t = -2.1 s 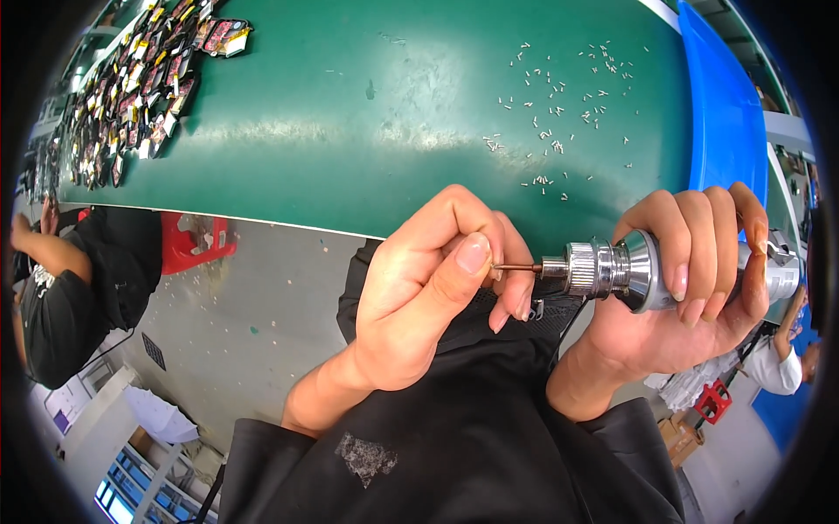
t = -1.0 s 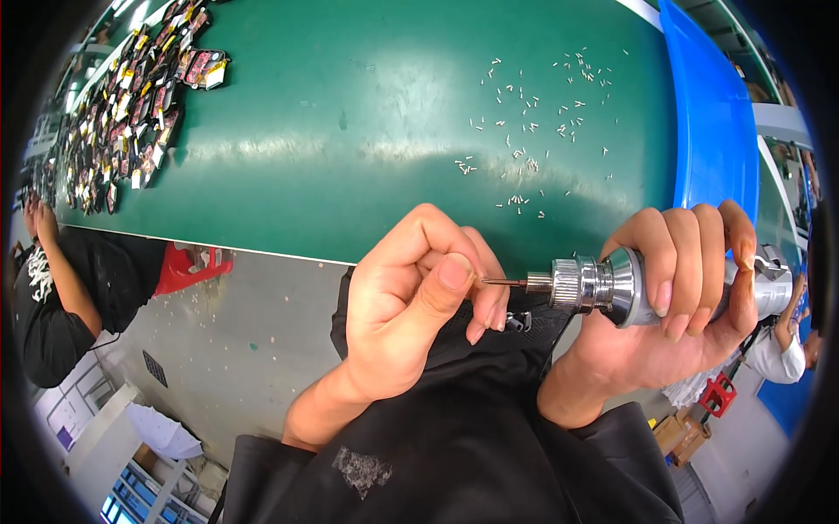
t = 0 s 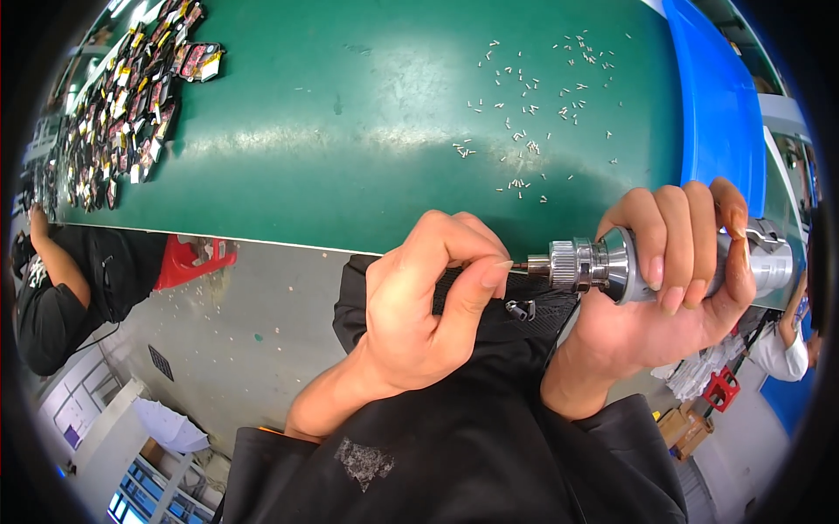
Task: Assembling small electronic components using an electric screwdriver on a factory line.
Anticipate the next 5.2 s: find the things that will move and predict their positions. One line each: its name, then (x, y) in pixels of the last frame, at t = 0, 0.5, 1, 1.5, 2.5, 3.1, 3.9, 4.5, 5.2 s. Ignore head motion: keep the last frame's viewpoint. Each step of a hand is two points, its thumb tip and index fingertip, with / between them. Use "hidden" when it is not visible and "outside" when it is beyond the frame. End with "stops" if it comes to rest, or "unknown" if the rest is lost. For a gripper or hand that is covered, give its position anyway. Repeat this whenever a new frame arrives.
grey electric screwdriver: (655, 265) (687, 232) (692, 233) (683, 226) (524, 278) (552, 185) (443, 154) (734, 252) (693, 237)
small black module with red circuit board: hidden hidden outside outside (372, 211) (379, 225) (373, 223) hidden hidden
left hand: (500, 257)/(486, 261) (428, 148)/(396, 166) outside (400, 30)/outside (391, 246)/(394, 209) (393, 258)/(394, 216) (387, 256)/(389, 213) (172, 98)/(160, 62) (465, 56)/(493, 37)
right hand: (749, 248)/(741, 228) (700, 212)/(689, 203) (685, 215)/(676, 205) (701, 210)/(693, 200) (497, 268)/(476, 248) (689, 114)/(601, 88) (471, 43)/(462, 124) (751, 235)/(736, 207) (687, 231)/(678, 219)

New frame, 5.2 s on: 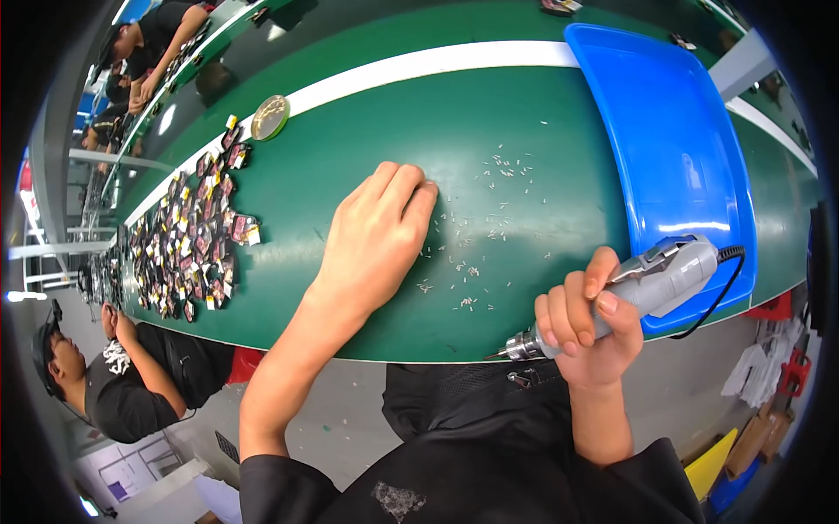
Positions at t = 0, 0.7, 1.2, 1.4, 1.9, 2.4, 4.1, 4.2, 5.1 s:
grey electric screwdriver: (616, 297) (610, 306) (608, 314) (596, 323) (515, 357) (517, 349) (594, 280) (588, 284) (435, 377)
small black module with red circuit board: (561, 5) (561, 5) hidden hidden hidden hidden (327, 203) (320, 231) (355, 327)
left hand: (418, 205)/(429, 186) (409, 200)/(417, 188) (362, 215)/(361, 217) (367, 283)/(374, 279) (378, 356)/(405, 362) (393, 350)/(409, 363) (344, 209)/(357, 163) (342, 241)/(356, 197) (368, 338)/(362, 308)
right hand: (609, 294)/(596, 287) (609, 290)/(600, 287) (611, 292)/(601, 289) (614, 292)/(603, 289) (583, 339)/(579, 312) (578, 325)/(570, 306) (599, 261)/(590, 254) (600, 259)/(591, 253) (405, 382)/(406, 369)

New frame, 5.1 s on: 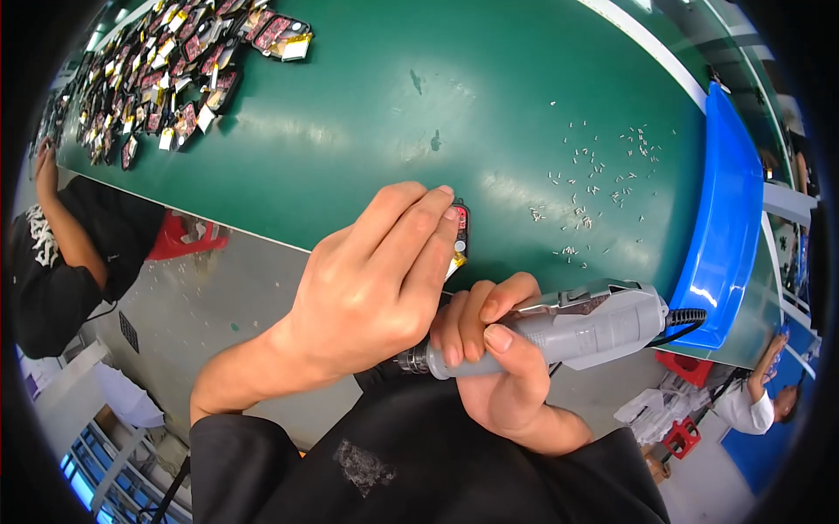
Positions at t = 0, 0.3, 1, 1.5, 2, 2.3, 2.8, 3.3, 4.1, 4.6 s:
grey electric screwdriver: (544, 334) (548, 333) (622, 251) (603, 248) (710, 300) (698, 312) (685, 308) (700, 320) (677, 299) (681, 289)
small black module with red circuit board: (456, 236) (474, 252) (479, 257) (484, 257) (440, 251) hidden hidden hidden hidden hidden
left hand: (416, 252)/(444, 208) (443, 272)/(461, 233) (437, 277)/(454, 241) (446, 271)/(458, 242) (399, 261)/(425, 220) (227, 37)/outside (523, 104)/(543, 96) (553, 253)/(533, 268) (559, 273)/(538, 279) (602, 50)/(568, 52)
right hand: (493, 333)/(494, 314) (502, 330)/(500, 307) (715, 235)/(687, 208) (667, 203)/(629, 218) (707, 288)/(690, 259) (709, 291)/(703, 281) (678, 295)/(671, 290) (739, 314)/(737, 301) (739, 292)/(736, 281) (690, 278)/(685, 268)

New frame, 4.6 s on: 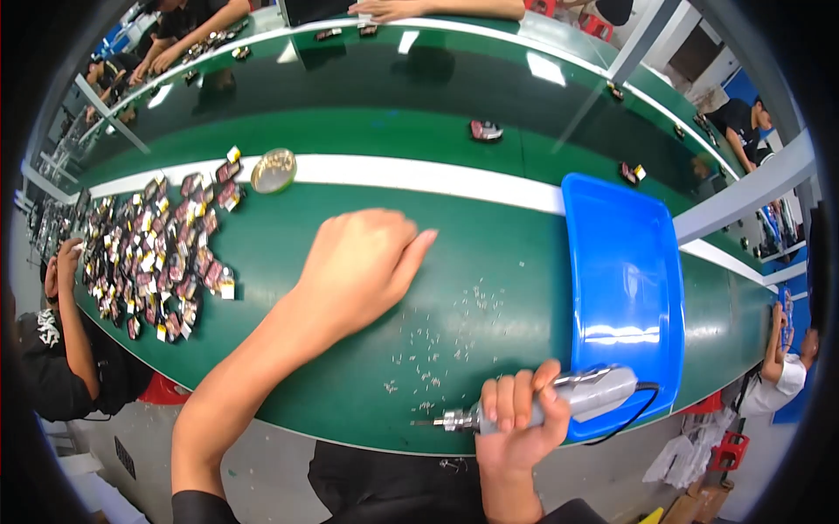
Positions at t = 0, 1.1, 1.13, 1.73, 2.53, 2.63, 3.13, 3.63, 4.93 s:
grey electric screwdriver: (544, 403) (507, 425) (497, 428) (417, 466) (430, 447) (424, 431) (392, 422) (418, 432) (553, 418)
small black module with red circuit board: (486, 131) (301, 384) (299, 385) (337, 424) (349, 426) (351, 425) (351, 422) (335, 430) hidden
left hand: (422, 235)/(395, 250) (305, 380)/(306, 360) (306, 380)/(305, 362) (347, 427)/(349, 407) (355, 440)/(355, 415) (356, 439)/(356, 415) (357, 435)/(355, 416) (349, 438)/(350, 414) (385, 312)/(401, 303)
right hand: (554, 390)/(545, 384) (532, 402)/(523, 396) (524, 409)/(515, 402) (382, 462)/(381, 450) (472, 445)/(443, 428) (461, 425)/(433, 407) (398, 411)/(409, 415) (369, 433)/(381, 409) (553, 410)/(546, 406)

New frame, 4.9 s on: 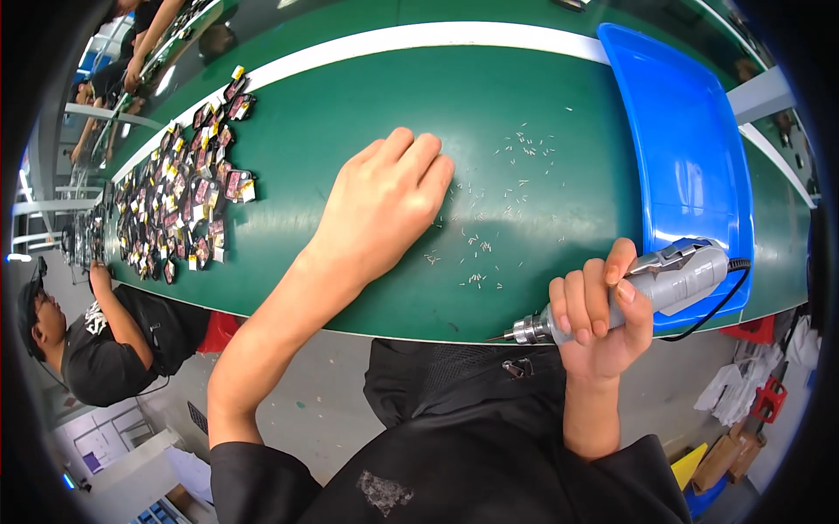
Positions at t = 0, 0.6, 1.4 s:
grey electric screwdriver: (627, 295) (622, 300) (561, 324)
left hand: (420, 180)/(435, 166) (440, 174)/(444, 160) (408, 338)/(423, 341)
right hand: (626, 284)/(618, 277) (626, 279)/(619, 275) (643, 291)/(637, 272)

